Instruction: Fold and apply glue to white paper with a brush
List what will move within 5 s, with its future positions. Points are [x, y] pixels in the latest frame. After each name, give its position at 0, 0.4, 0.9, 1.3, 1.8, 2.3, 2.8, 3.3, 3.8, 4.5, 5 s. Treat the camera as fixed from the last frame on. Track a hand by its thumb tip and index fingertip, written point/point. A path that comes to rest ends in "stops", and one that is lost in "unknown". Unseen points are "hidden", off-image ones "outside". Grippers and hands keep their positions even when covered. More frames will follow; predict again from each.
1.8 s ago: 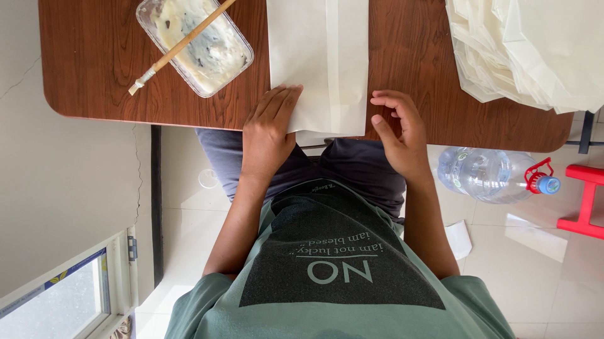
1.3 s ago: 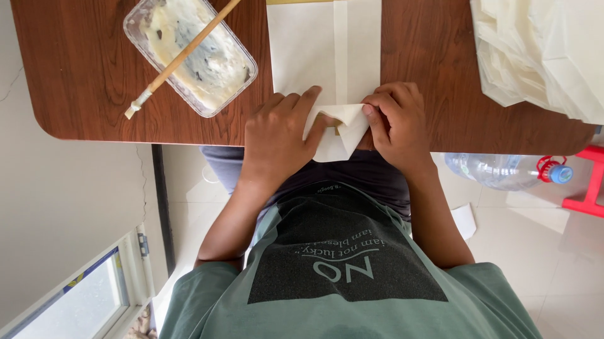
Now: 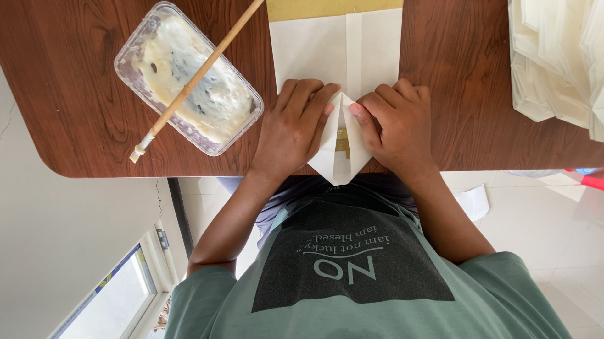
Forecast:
white paper sleeve with yellow card insert: [336, 83] [338, 85] [340, 89] [346, 98] [340, 105] [341, 98] [339, 100] [338, 103] [345, 100] [339, 101] [341, 103]
left hand: [329, 103]/[336, 90] [331, 102]/[331, 102] [324, 101]/[325, 92] [330, 115]/[345, 90] [326, 114]/[318, 105] [332, 120]/[312, 122] [325, 128]/[305, 138] [338, 166]/[322, 151] [339, 186]/[344, 143] [389, 109]/[404, 56] [383, 83]/[403, 47]
right hand: [355, 102]/[361, 110] [347, 91]/[350, 99] [348, 87]/[354, 91] [360, 131]/[358, 106] [357, 191]/[347, 170] [367, 118]/[384, 114] [395, 143]/[396, 137] [392, 147]/[396, 136] [402, 175]/[398, 134] [406, 181]/[394, 159] [375, 194]/[375, 132]

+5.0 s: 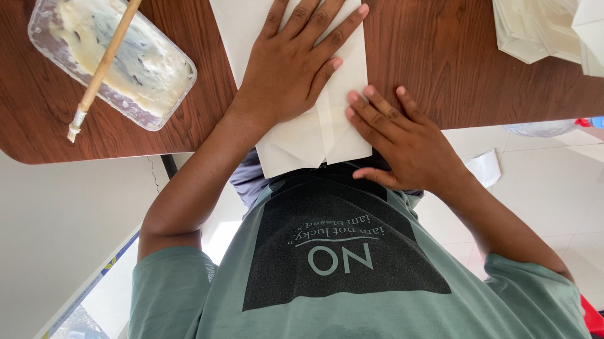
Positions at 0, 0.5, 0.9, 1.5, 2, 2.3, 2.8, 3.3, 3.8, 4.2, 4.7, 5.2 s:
white paper sleeve with yellow card insert: [302, 80] [301, 79] [294, 73] [298, 74] [303, 60] [300, 50] [305, 54] [304, 55] [331, 35] [341, 46] [359, 48] [359, 48]
wooden-handled glue brush: [111, 52] [111, 52] [111, 52] [111, 52] [111, 52] [111, 52] [111, 52] [111, 52] [111, 52] [198, 88] [354, 213] [297, 171]
left hand: [345, 53]/[365, 7] [336, 98]/[344, 32] [295, 157]/[300, 133] [307, 142]/[307, 128] [318, 140]/[310, 111] [320, 138]/[308, 89] [303, 124]/[308, 82] [320, 163]/[311, 77] [156, 97]/[130, 85] [178, 89]/[168, 87] [258, 201]/[224, 162] [251, 162]/[165, 112]
right hand: [350, 176]/[346, 109] [387, 123]/[376, 112] [391, 94]/[380, 90] [365, 110]/[361, 97] [338, 130]/[344, 112] [341, 118]/[344, 112] [336, 120]/[333, 128] [326, 133]/[325, 126] [329, 134]/[328, 129] [302, 117]/[298, 108] [293, 157]/[285, 138] [244, 139]/[242, 132]

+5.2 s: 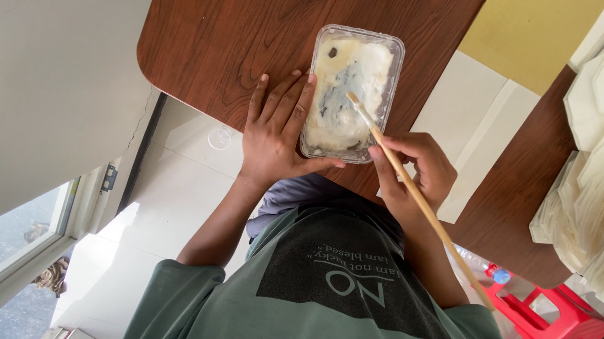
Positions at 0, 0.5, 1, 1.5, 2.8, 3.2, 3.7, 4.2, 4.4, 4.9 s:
white paper sleeve with yellow card insert: [467, 137] [467, 137] [467, 137] [467, 137] [461, 129] [464, 132] [467, 133] [467, 132] [470, 132] [480, 136]
wooden-handled glue brush: [418, 198] [441, 188] [506, 185] [590, 279] [458, 275] [466, 280] [460, 276] [472, 282] [463, 274] [522, 288]
left hand: [349, 166]/[311, 80] [355, 172]/[317, 81] [350, 159]/[309, 73] [390, 198]/[386, 191] [428, 188]/[440, 175] [430, 178]/[441, 174] [440, 171]/[453, 169] [440, 173]/[449, 172] [444, 174]/[451, 171] [448, 179]/[461, 174]
right hand: [372, 147]/[383, 141] [380, 138]/[381, 129] [446, 149]/[436, 144] [563, 249]/[551, 239] [445, 227]/[444, 221] [451, 231]/[447, 223] [450, 225]/[447, 218] [460, 230]/[454, 222] [457, 225]/[455, 215] [496, 254]/[480, 240]

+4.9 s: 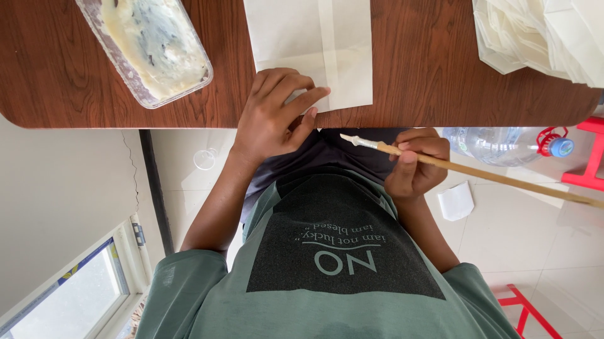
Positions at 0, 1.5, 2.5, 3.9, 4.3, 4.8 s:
white paper sleeve with yellow card insert: [311, 50] [327, 60] [342, 48] [353, 45] [352, 43] [351, 53]
wooden-handled glue brush: [472, 171] [187, 17] stops
left hand: [315, 106]/[326, 94] [318, 151]/[315, 111] [344, 128]/[339, 64] [352, 92]/[352, 46] [338, 58]/[329, 64] [336, 55]/[344, 43]
right hand: [409, 151]/[403, 145] [360, 123]/[363, 95] [392, 120]/[387, 109] [377, 81]/[379, 87] [368, 60]/[374, 70] [360, 52]/[372, 62]

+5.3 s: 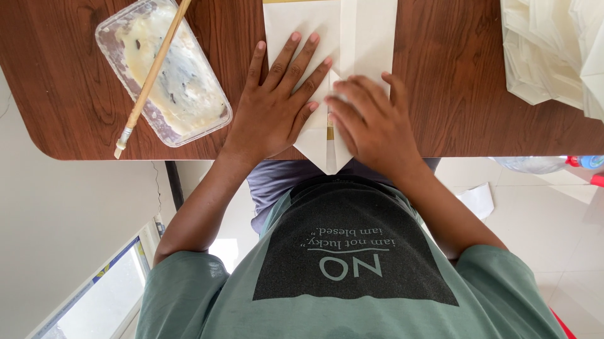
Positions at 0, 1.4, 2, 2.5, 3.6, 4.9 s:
white paper sleeve with yellow card insert: [330, 75] [336, 70] [336, 70] [335, 66] [337, 60] [337, 85]
wooden-handled glue brush: [156, 68] [156, 68] [156, 68] [156, 68] [156, 68] [171, 56]
left hand: [321, 102]/[332, 57] [306, 94]/[304, 97] [304, 98]/[312, 103] [297, 98]/[311, 101] [302, 119]/[327, 102] [152, 85]/[150, 89]
right hand: [332, 112]/[331, 99] [361, 92]/[375, 93] [368, 91]/[360, 97] [353, 110]/[341, 116] [353, 113]/[347, 87] [318, 94]/[319, 73]

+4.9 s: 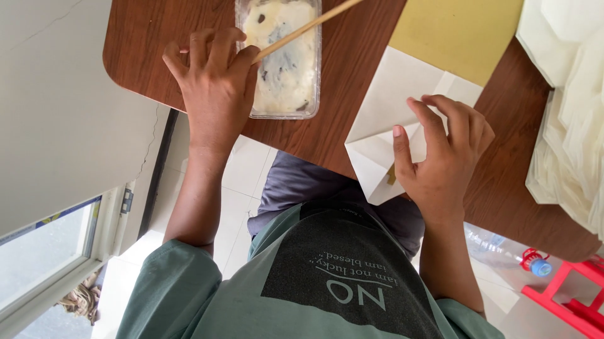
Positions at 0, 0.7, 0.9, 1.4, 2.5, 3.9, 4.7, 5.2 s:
white paper sleeve with yellow card insert: [415, 122] [405, 120] stops
wooden-handled glue brush: [288, 39] [404, 136] [366, 137] [373, 137] [445, 131] [490, 209] [475, 214] [482, 205]
left hand: [250, 54]/[251, 56] [300, 137]/[240, 41] [305, 138]/[250, 55] [312, 141]/[257, 55] [311, 138]/[257, 51] [378, 160]/[405, 116] [377, 167]/[404, 114] [375, 169]/[404, 114]
right hand: [401, 124]/[407, 107] [378, 120]/[381, 117] [338, 115]/[340, 107] [336, 117]/[338, 110] [461, 124]/[450, 133] [454, 184]/[441, 174] [441, 180]/[429, 172] [434, 174]/[423, 168]

